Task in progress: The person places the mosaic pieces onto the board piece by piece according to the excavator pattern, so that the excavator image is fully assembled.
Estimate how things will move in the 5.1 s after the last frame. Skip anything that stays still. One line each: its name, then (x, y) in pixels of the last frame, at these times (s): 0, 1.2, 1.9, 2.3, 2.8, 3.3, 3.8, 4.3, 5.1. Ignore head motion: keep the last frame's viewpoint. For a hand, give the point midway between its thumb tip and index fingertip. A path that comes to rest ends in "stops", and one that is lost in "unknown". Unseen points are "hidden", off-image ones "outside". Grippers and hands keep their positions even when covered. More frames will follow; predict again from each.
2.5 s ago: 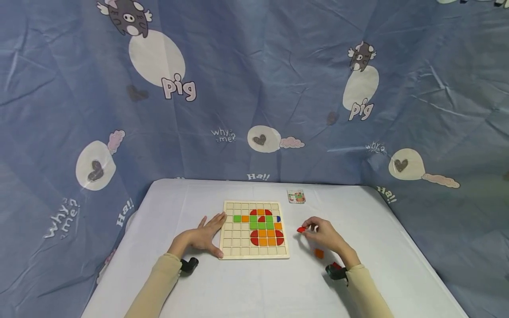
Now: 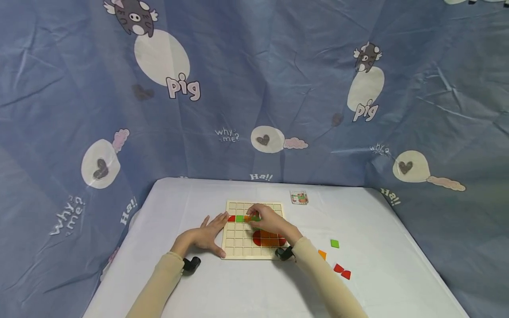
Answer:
green square mosaic piece: (335, 243) (335, 243) (335, 244) (315, 236) (261, 226) (233, 226) stops
right hand: (244, 219) (330, 242) (329, 244) (309, 237) (256, 228) (229, 227) (225, 226) (241, 229) (313, 252)

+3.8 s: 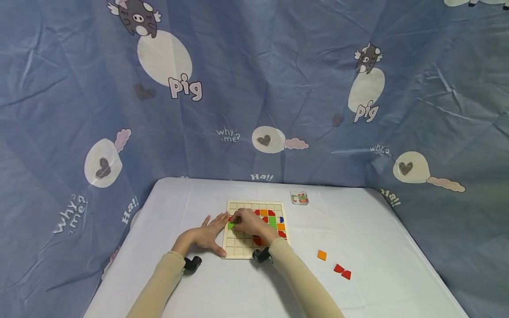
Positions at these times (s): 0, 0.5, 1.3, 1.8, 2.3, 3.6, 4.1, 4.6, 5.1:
orange square mosaic piece: (322, 255) (322, 255) (322, 254) (322, 253) (288, 240) (230, 233) stops
right hand: (226, 226) (242, 228) (314, 252) (317, 253) (284, 242) (225, 234) (231, 234) (283, 247) (327, 264)

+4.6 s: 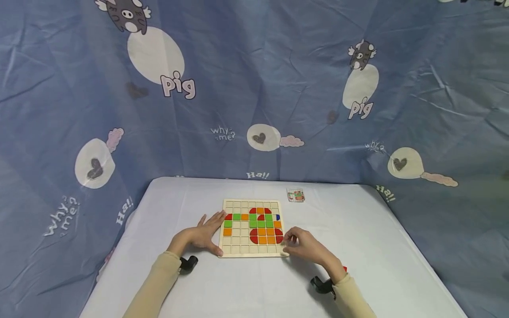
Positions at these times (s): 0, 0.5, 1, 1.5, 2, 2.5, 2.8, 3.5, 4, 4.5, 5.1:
red quarter-circle mosaic piece: (334, 264) (334, 264) (328, 258) (320, 252) (294, 244) (236, 241) (226, 242) stops
right hand: (279, 245) (323, 261) (321, 259) (313, 253) (287, 247) (231, 243) (221, 243) (220, 240) (222, 240) (260, 249) (328, 268)

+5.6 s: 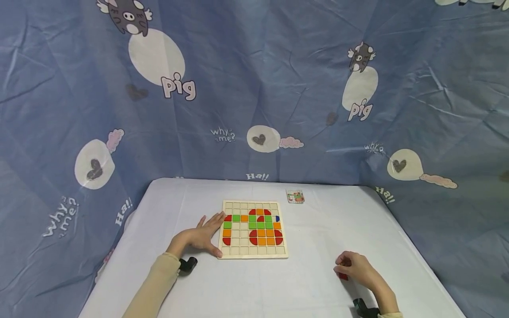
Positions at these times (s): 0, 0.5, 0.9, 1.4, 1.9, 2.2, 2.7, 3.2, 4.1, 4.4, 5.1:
red quarter-circle mosaic piece: (343, 276) (339, 273) (329, 260) (321, 252) (320, 252) (315, 251) (299, 250) (298, 248) (258, 242) (240, 242) (233, 241)
right hand: (331, 268) (334, 274) (321, 262) (315, 247) (315, 253) (311, 252) (299, 248) (292, 250) (253, 243) (234, 244) (228, 241)

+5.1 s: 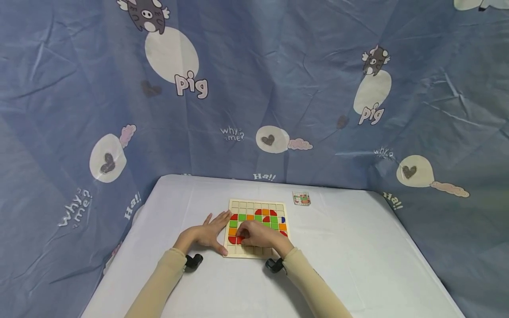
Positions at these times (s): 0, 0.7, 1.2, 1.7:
right hand: (234, 240) (235, 241) (237, 240) (275, 213)

